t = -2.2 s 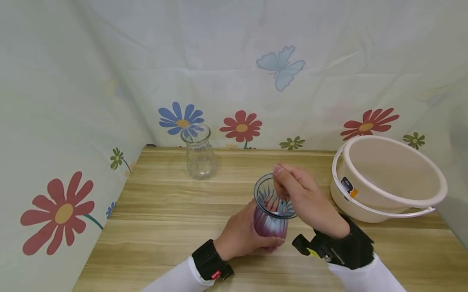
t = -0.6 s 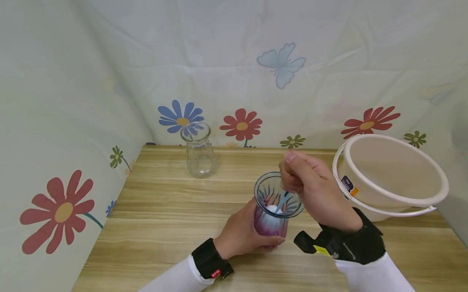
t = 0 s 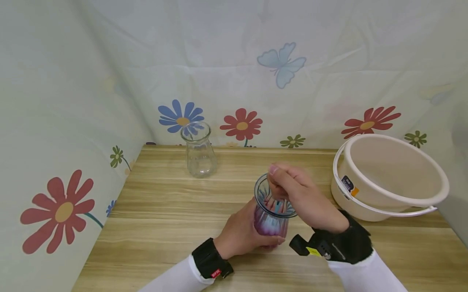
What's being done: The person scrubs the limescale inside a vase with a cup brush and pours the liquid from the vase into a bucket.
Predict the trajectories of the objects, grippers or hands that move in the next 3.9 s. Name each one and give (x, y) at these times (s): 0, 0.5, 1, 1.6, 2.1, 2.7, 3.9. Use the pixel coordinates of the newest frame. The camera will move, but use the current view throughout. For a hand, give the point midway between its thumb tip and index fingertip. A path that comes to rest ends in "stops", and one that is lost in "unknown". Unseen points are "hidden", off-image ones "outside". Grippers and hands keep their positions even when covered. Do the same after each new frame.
cup brush with white sponge head and blue handle: (278, 203) (277, 204) (287, 194) (279, 198) (277, 200) (286, 194) (277, 195)
right hand: (278, 178) (279, 180) (305, 164) (290, 169) (283, 173) (303, 165) (284, 170)

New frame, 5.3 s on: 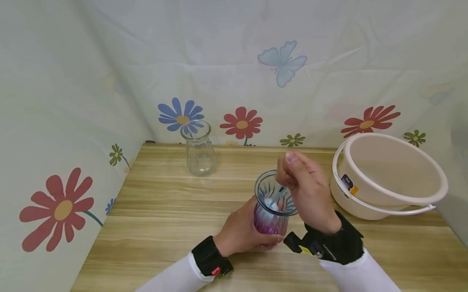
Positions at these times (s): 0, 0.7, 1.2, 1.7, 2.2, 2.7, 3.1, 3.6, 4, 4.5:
cup brush with white sponge head and blue handle: (281, 191) (281, 191) (291, 189) (284, 190) (277, 196) (282, 193) (287, 190) (283, 194) (279, 200) (281, 199)
right hand: (292, 166) (292, 166) (308, 165) (290, 167) (276, 176) (284, 170) (292, 168) (286, 172) (276, 179) (280, 176)

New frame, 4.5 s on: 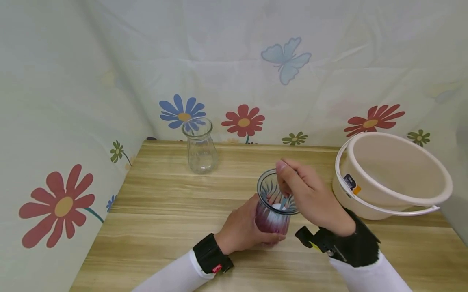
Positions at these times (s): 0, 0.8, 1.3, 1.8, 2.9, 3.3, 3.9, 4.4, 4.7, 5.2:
cup brush with white sponge head and blue handle: (284, 199) (287, 195) (282, 200) (284, 198) (283, 200) (281, 202) (285, 198) (291, 192) (282, 197) (279, 200)
right hand: (283, 175) (286, 173) (276, 177) (284, 176) (284, 174) (278, 179) (293, 173) (310, 164) (292, 172) (280, 178)

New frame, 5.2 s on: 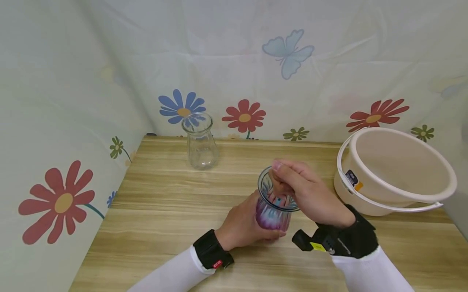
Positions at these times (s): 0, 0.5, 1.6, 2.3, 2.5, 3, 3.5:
cup brush with white sponge head and blue handle: (280, 198) (281, 197) (281, 192) (278, 198) (280, 198) (284, 193) (294, 182)
right hand: (281, 175) (291, 173) (303, 170) (284, 176) (283, 176) (292, 169) (310, 154)

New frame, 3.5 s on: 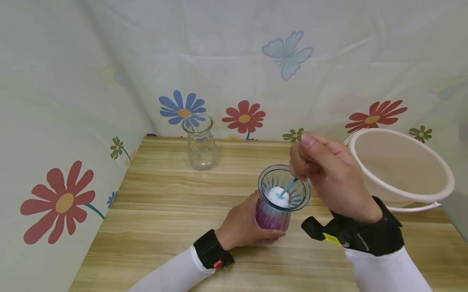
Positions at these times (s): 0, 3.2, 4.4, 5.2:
cup brush with white sponge head and blue handle: (294, 182) (342, 186) (338, 200) (325, 208)
right hand: (310, 153) (370, 185) (357, 210) (339, 227)

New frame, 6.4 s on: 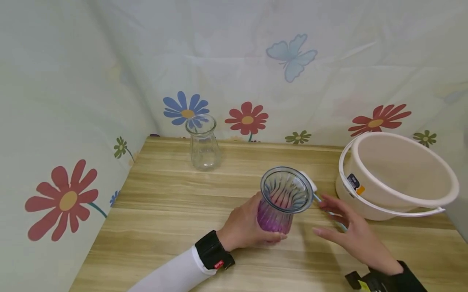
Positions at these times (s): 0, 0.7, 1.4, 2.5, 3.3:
blue and purple ribbed glass vase: (279, 213) (279, 212) (279, 212) (230, 173) (237, 146)
left hand: (281, 211) (280, 212) (280, 211) (234, 180) (231, 156)
right hand: (318, 209) (278, 196) (278, 194) (231, 162) (241, 127)

